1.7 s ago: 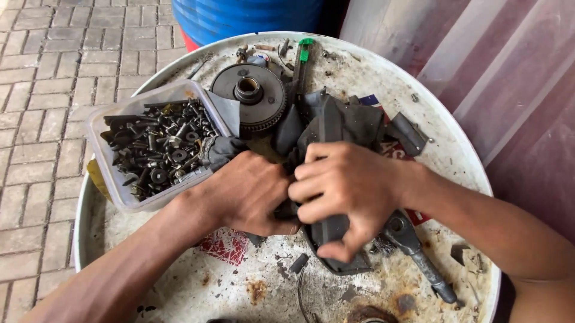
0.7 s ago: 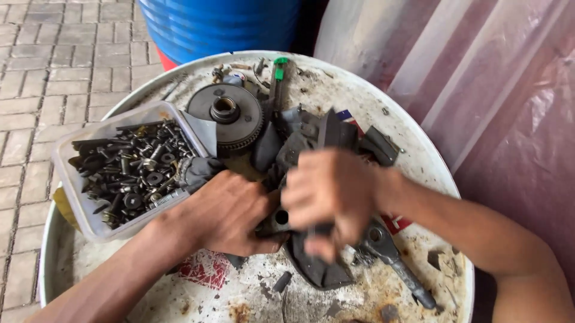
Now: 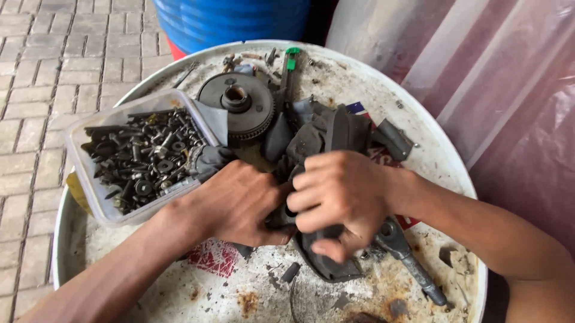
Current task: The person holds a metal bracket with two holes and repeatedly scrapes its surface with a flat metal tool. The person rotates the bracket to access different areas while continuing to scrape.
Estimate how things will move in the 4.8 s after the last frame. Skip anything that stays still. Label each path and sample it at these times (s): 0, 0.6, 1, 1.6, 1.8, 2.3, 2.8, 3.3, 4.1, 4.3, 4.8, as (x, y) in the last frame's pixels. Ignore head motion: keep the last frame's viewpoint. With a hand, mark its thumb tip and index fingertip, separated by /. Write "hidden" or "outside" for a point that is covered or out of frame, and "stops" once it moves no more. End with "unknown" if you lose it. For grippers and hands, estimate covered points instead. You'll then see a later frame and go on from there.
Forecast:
flat metal bracket with round holes: (289, 214) (310, 200) (306, 207) (320, 204) (322, 202) (320, 191) (320, 199) (321, 203) (299, 216) (300, 217) (316, 221)
long dark flat scraping tool: (334, 175) (343, 151) (354, 143) (359, 127) (364, 146) (378, 138) (372, 139) (361, 155) (350, 173) (351, 170) (346, 163)
left hand: (295, 238)/(245, 216) (298, 235)/(251, 215) (296, 238)/(247, 217) (299, 238)/(261, 209) (300, 233)/(263, 203) (293, 230)/(267, 201) (285, 237)/(264, 207) (292, 238)/(268, 206) (289, 248)/(251, 211) (289, 250)/(255, 212) (290, 257)/(254, 220)
right hand: (314, 247)/(333, 225) (323, 176)/(345, 175) (318, 191)/(344, 190) (333, 138)/(348, 146) (359, 150)/(364, 148) (379, 137)/(369, 132) (366, 160)/(359, 141) (351, 194)/(337, 159) (330, 270)/(327, 228) (317, 259)/(331, 226) (337, 233)/(335, 210)

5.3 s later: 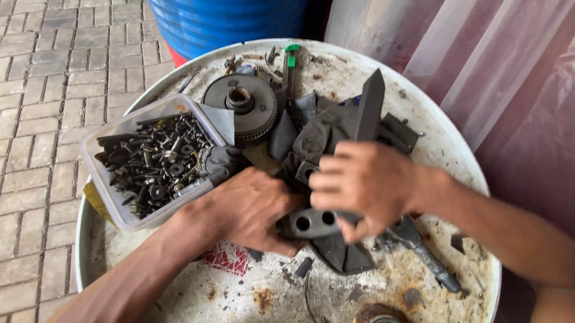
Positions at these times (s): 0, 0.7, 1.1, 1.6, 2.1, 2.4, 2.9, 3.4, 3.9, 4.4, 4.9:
flat metal bracket with round holes: (323, 221) (309, 213) (317, 212) (300, 215) (325, 209) (317, 212) (303, 214) (323, 212) (307, 216) (314, 217) (324, 215)
long dark flat scraping tool: (363, 144) (354, 175) (353, 150) (343, 169) (347, 146) (348, 155) (348, 171) (350, 153) (353, 165) (351, 163) (353, 154)
left hand: (300, 250)/(263, 223) (304, 242)/(282, 204) (304, 239)/(259, 217) (304, 239)/(280, 208) (305, 241)/(268, 215) (305, 241)/(261, 212) (304, 239)/(286, 204) (304, 242)/(266, 211) (304, 243)/(277, 208) (305, 244)/(262, 218) (307, 244)/(263, 215)
right hand: (336, 225)/(331, 205) (350, 264)/(346, 248) (347, 210)/(352, 211) (335, 263)/(345, 245) (338, 194)/(349, 192) (345, 203)/(358, 206) (340, 269)/(354, 251) (339, 208)/(356, 203) (347, 246)/(360, 234) (340, 227)/(359, 221) (343, 207)/(356, 206)

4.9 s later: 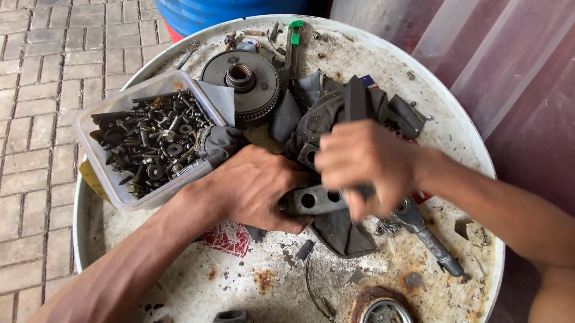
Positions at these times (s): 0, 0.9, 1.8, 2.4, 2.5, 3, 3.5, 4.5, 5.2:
flat metal bracket with round holes: (325, 198) (318, 203) (308, 202) (320, 196) (317, 194) (315, 194) (312, 197) (329, 190) (317, 194)
long dark flat scraping tool: (358, 135) (357, 143) (346, 170) (359, 134) (347, 170) (360, 128) (363, 140) (365, 122) (365, 138)
left hand: (307, 227)/(263, 198) (306, 230)/(263, 198) (303, 225)/(285, 192) (309, 223)/(262, 195) (308, 224)/(277, 192) (311, 216)/(276, 191) (309, 220)/(293, 188) (313, 230)/(275, 201) (312, 229)/(263, 206)
right hand: (346, 190)/(359, 189) (349, 205)/(364, 205) (336, 279)/(349, 258) (345, 187)/(357, 189) (343, 293)/(350, 257) (341, 202)/(355, 199) (333, 237)/(353, 226) (345, 172)/(354, 173) (352, 199)/(367, 199)

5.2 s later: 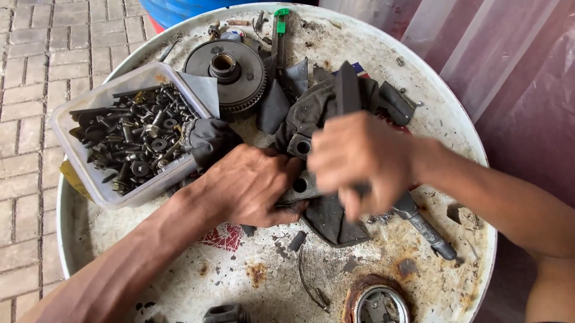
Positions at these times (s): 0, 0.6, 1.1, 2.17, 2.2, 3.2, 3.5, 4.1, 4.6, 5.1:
flat metal bracket with round holes: (307, 186) (319, 182) (296, 198) (329, 183) (329, 182) (331, 180) (328, 182) (330, 186) (302, 196) (328, 189)
long dark flat scraping tool: (352, 126) (349, 112) (344, 137) (387, 117) (387, 117) (378, 108) (368, 99) (355, 103) (348, 145) (353, 114)
left hand: (303, 221)/(254, 199) (305, 222)/(265, 192) (301, 228)/(269, 194) (305, 217)/(279, 187) (304, 217)/(279, 187) (302, 217)/(276, 187) (311, 220)/(277, 186) (309, 216)/(275, 187) (308, 217)/(262, 197) (308, 218)/(271, 191)
right hand: (340, 188)/(355, 188) (337, 152)/(351, 159) (330, 220)/(339, 210) (352, 155)/(363, 136) (353, 156)/(363, 135) (372, 118)/(361, 108) (356, 174)/(341, 142) (343, 157)/(345, 143) (348, 245)/(347, 216) (345, 167)/(356, 161)

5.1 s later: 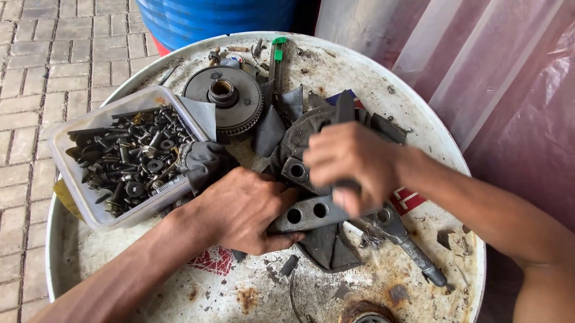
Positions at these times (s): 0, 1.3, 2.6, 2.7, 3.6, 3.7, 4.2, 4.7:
flat metal bracket with round holes: (321, 211) (322, 209) (308, 215) (321, 209) (303, 216) (322, 211) (308, 215) (320, 210)
long dark flat scraping tool: (345, 142) (343, 150) (343, 159) (343, 141) (346, 169) (349, 145) (346, 163) (349, 144)
left hand: (301, 241)/(264, 212) (302, 239)/(267, 211) (301, 237)/(268, 209) (299, 236)/(275, 206) (298, 246)/(251, 222) (300, 244)/(265, 211) (302, 245)/(258, 215) (303, 240)/(274, 207)
right hand: (337, 193)/(347, 187) (346, 206)/(347, 190) (344, 237)/(353, 217) (341, 188)/(344, 178) (348, 254)/(350, 233) (341, 191)/(350, 187) (343, 237)/(355, 220) (342, 187)/(353, 186)

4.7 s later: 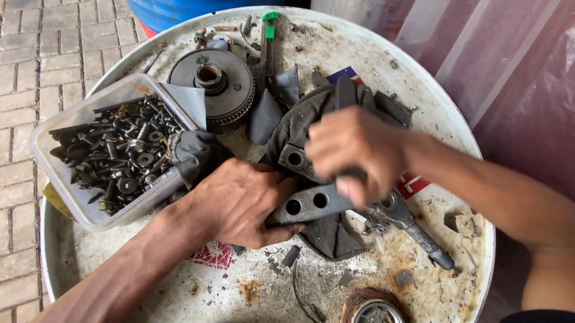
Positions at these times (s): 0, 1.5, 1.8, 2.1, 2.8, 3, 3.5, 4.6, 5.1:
flat metal bracket with round holes: (321, 200) (301, 208) (299, 206) (310, 207) (286, 212) (314, 205) (293, 209) (300, 204) (296, 207)
long dark flat scraping tool: (349, 130) (343, 162) (344, 151) (343, 144) (335, 164) (338, 138) (337, 172) (343, 155) (341, 164)
left hand: (304, 231)/(273, 198) (300, 234)/(255, 206) (298, 237)/(252, 208) (303, 234)/(250, 212) (297, 231)/(275, 197) (302, 236)/(256, 212) (300, 233)/(260, 209) (302, 237)/(259, 207) (297, 242)/(258, 205)
right hand: (342, 177)/(354, 175) (348, 260)/(349, 228) (337, 250)/(347, 218) (333, 234)/(346, 206) (333, 281)/(338, 239) (326, 210)/(338, 191) (338, 284)/(344, 248) (339, 246)/(354, 223) (355, 289)/(351, 245)

